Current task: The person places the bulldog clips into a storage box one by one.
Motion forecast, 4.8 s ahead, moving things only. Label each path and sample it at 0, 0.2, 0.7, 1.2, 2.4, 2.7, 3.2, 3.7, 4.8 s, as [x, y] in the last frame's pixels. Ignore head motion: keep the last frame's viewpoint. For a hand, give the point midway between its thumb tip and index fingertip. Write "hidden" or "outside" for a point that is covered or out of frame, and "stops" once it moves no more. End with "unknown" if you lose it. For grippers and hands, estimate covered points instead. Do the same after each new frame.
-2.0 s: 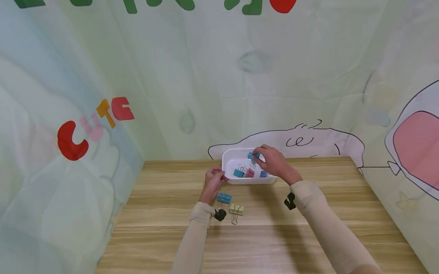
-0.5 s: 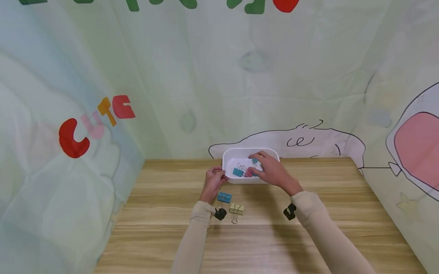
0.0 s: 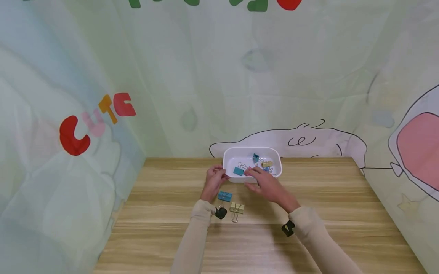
large yellow bulldog clip: [237, 209] [237, 209] [237, 209] [237, 209] [240, 197] [242, 183] [245, 159] [245, 154] hidden
right hand: [235, 179] [234, 187] [231, 206] [230, 209] [235, 196] [236, 184] [238, 160] [239, 155] [237, 150]

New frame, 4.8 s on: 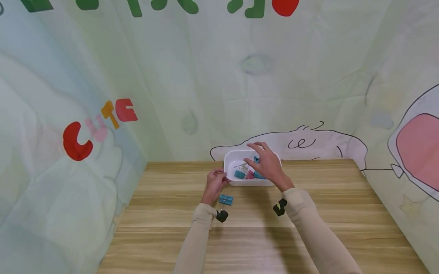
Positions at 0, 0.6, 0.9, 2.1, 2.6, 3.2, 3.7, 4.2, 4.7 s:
right hand: [237, 153] [235, 158] [229, 168] [221, 200] [219, 201] [220, 201] [220, 200] [220, 201] [225, 198]

